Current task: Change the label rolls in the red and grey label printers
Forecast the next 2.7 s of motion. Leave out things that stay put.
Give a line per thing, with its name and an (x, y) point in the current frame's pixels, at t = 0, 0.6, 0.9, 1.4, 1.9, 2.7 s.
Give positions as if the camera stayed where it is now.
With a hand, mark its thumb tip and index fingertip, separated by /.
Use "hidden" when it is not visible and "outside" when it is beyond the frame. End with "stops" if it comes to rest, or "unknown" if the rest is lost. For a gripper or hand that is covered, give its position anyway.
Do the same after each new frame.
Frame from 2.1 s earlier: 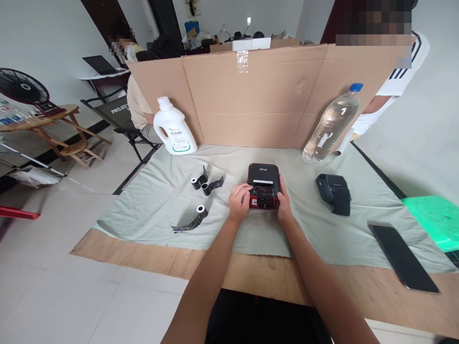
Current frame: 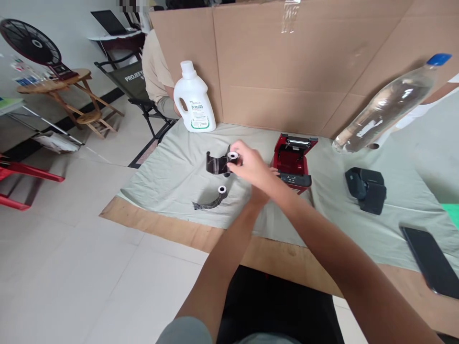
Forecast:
black label roll with white core: (231, 160) (226, 174) (224, 179) stops
black label roll with white core: (222, 192) (223, 192) (230, 194) (296, 165) (289, 166) hidden
left hand: (274, 176)/(280, 177) (274, 177)/(281, 174) (275, 178)/(281, 173) (287, 189)/(284, 172) (287, 184)/(290, 181) (289, 189)/(291, 188)
right hand: (230, 164)/(227, 155) (231, 188)/(217, 188) (229, 196)/(225, 193) (297, 164)/(291, 159) (285, 167)/(279, 163) (305, 169)/(298, 166)

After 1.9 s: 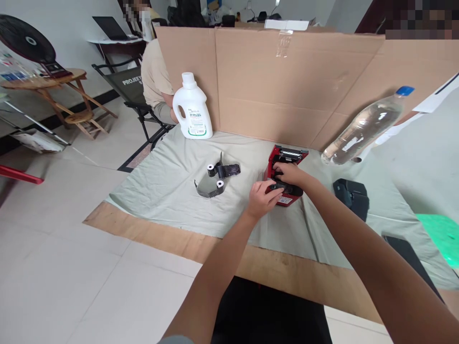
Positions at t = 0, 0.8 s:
right hand: (278, 176)/(272, 173) (297, 179)/(291, 176)

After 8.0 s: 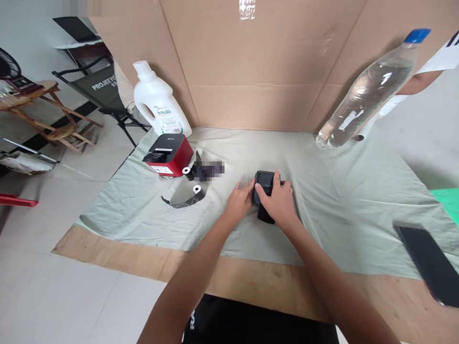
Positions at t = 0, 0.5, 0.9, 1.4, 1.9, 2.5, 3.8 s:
right hand: (258, 185)/(277, 171) (279, 181)/(279, 168) (278, 181)/(276, 168) (278, 180)/(281, 167) (281, 179)/(281, 168) (286, 180)/(283, 173) (266, 177)/(268, 177)

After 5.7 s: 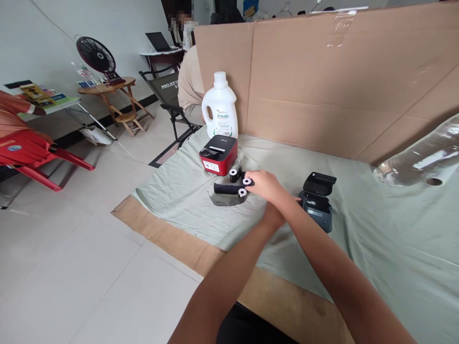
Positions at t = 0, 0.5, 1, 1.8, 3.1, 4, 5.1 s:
dark grey label printer: (316, 206) (316, 206) (316, 206) (317, 213) (314, 215) (414, 229) (428, 238)
black label roll with white core: (242, 195) (241, 196) (310, 195) (311, 202) hidden hidden hidden
right hand: (248, 187)/(247, 185) (249, 196)/(241, 194) (314, 197)/(304, 186) (313, 199)/(306, 194) (320, 207)/(317, 196) (402, 222)/(425, 211) (217, 146)/(229, 145)

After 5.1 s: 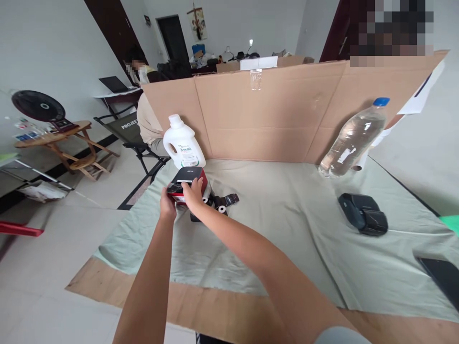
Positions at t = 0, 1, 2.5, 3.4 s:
red and black label printer: (187, 184) (199, 181) (280, 203) (281, 204)
left hand: (165, 188)/(174, 182) (189, 187)/(188, 176) (275, 214)/(269, 201) (278, 217)/(276, 210)
right hand: (182, 180)/(196, 175) (199, 205)/(220, 172) (289, 225)/(304, 200) (291, 226)/(304, 201)

